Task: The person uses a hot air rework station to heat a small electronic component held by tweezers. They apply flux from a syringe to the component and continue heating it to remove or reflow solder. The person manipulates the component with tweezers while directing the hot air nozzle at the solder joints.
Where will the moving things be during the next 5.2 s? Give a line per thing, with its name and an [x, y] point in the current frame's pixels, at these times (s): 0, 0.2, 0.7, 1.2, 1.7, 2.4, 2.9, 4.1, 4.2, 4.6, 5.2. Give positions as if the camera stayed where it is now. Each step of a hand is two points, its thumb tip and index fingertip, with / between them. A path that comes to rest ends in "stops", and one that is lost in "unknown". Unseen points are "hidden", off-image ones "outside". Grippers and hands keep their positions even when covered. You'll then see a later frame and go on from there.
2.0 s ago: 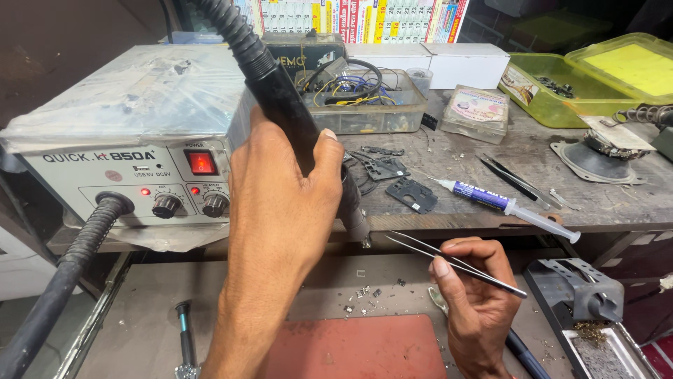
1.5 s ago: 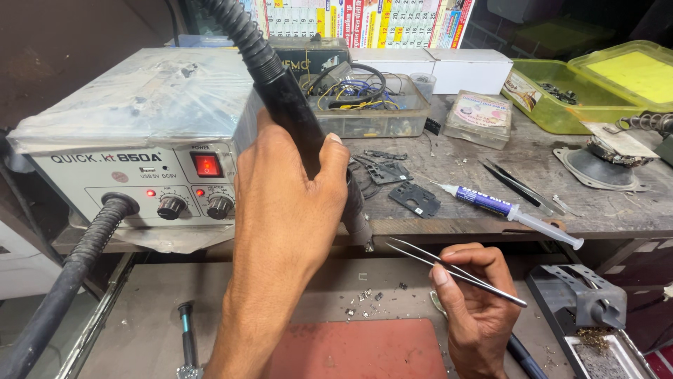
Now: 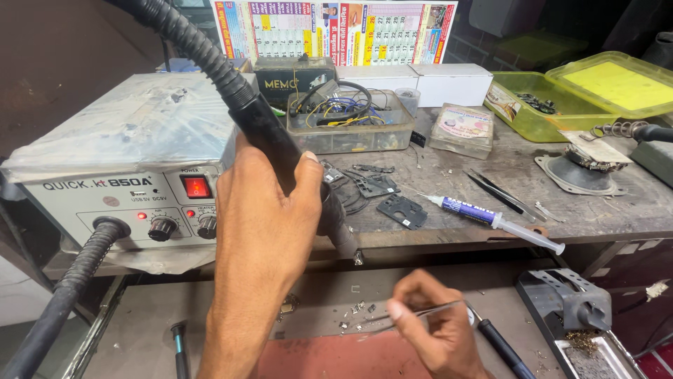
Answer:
silver tweezers: [410, 317] [371, 335] [376, 355] [379, 367] stops
flux syringe with blue label: [495, 220] [495, 220] [495, 220] [495, 220] [495, 220] [491, 217] [494, 217] [464, 220] [475, 217] [489, 226] [471, 259]
left hand: [308, 152]/[289, 159] [306, 153]/[285, 156] [305, 150]/[283, 140] [304, 154]/[283, 148] [308, 145]/[282, 136] [307, 150]/[286, 173] [303, 149]/[281, 136] [306, 150]/[284, 148] [306, 153]/[284, 151] [305, 152]/[284, 147] [304, 149]/[281, 135]
right hand: [393, 306]/[399, 315] [360, 318]/[372, 329] [358, 319]/[396, 316] [367, 337]/[407, 332] [446, 244]/[455, 266] [489, 230]/[495, 205] [492, 225]/[503, 212] [511, 288]/[458, 207] [536, 279]/[468, 201] [620, 272]/[481, 218] [616, 264]/[458, 251]

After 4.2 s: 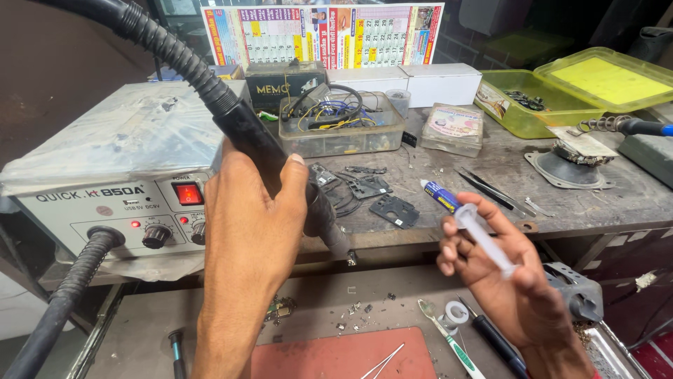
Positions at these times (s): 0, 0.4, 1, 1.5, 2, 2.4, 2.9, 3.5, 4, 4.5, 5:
black hot air gun handpiece: [276, 167] [275, 164] [272, 164] [272, 165] [271, 166] [270, 166] [265, 164] stops
flux syringe with blue label: [464, 215] [476, 223] [458, 257] [441, 259] [436, 261] [436, 262] [444, 260] stops
left hand: [294, 156]/[273, 155] [294, 156]/[273, 151] [291, 152]/[270, 139] [291, 154]/[270, 144] [290, 154]/[269, 144] [290, 155]/[269, 144] [284, 150]/[264, 145] [282, 152]/[262, 150] stops
right hand: [521, 273]/[458, 199] [603, 264]/[472, 216] [601, 257]/[450, 249] [571, 250]/[436, 250] [560, 249]/[431, 251] [563, 252]/[433, 251] [576, 254]/[439, 251] [563, 252]/[435, 250] [563, 250]/[436, 251] stops

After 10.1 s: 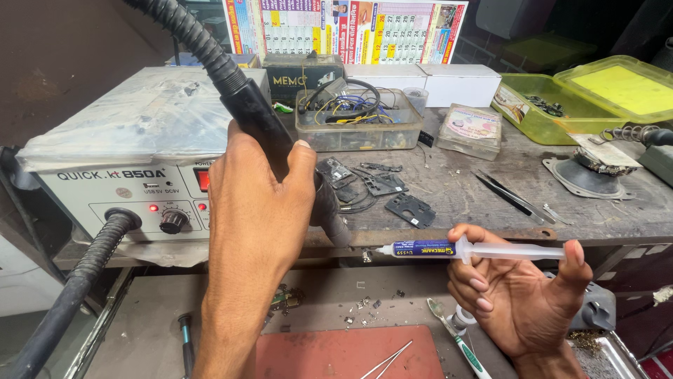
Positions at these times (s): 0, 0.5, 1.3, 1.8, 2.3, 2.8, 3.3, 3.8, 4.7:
flux syringe with blue label: [464, 249] [460, 248] [460, 248] [467, 248] [465, 249] [465, 249] [481, 243] [484, 215] [468, 210]
right hand: [585, 243]/[451, 239] [581, 242]/[449, 239] [581, 241]/[448, 239] [588, 237]/[453, 237] [585, 241]/[453, 240] [583, 239]/[453, 240] [607, 241]/[474, 236] [497, 267]/[478, 197] [485, 252]/[484, 213]

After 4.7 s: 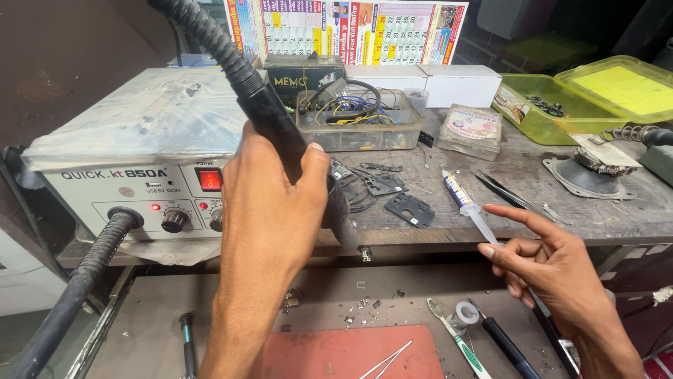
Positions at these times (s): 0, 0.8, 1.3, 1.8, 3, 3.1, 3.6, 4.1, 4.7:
silver tweezers: [388, 360] [388, 360] [377, 370] [383, 363] [475, 239] [474, 239] [482, 234] [481, 232] [453, 255]
left hand: [316, 144]/[294, 143] [325, 151]/[301, 160] [327, 151]/[302, 154] stops
right hand: [486, 251]/[485, 212] [382, 364]/[379, 352] outside/[372, 371] outside/[392, 366] [480, 238]/[471, 234] [474, 242]/[468, 232] [472, 241]/[473, 224] [471, 240]/[474, 221] [439, 262]/[442, 245]

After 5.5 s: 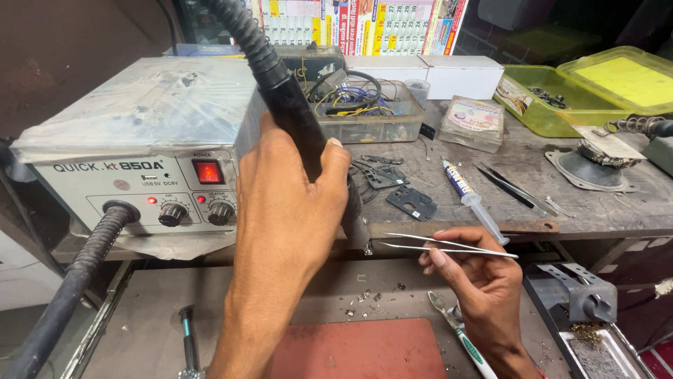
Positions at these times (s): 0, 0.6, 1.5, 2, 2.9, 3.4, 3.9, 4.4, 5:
black hot air gun handpiece: [311, 148] [308, 149] [295, 150] [298, 150] [300, 148] [298, 149] [299, 149] [304, 151] [306, 152]
silver tweezers: [450, 246] [455, 246] [462, 248] [464, 252] [458, 255] [456, 256] stops
left hand: [333, 140]/[307, 141] [328, 142]/[306, 153] [319, 138]/[301, 138] [322, 136]/[307, 135] [325, 141]/[305, 150] [321, 142]/[297, 153] [322, 140]/[300, 144] [327, 141]/[304, 144] [328, 142]/[308, 141]
right hand: [437, 256]/[439, 238] [442, 254]/[445, 237] [451, 255]/[451, 239] [452, 258]/[456, 245] [446, 262]/[451, 246] [443, 261]/[449, 247] [438, 262]/[443, 248] stops

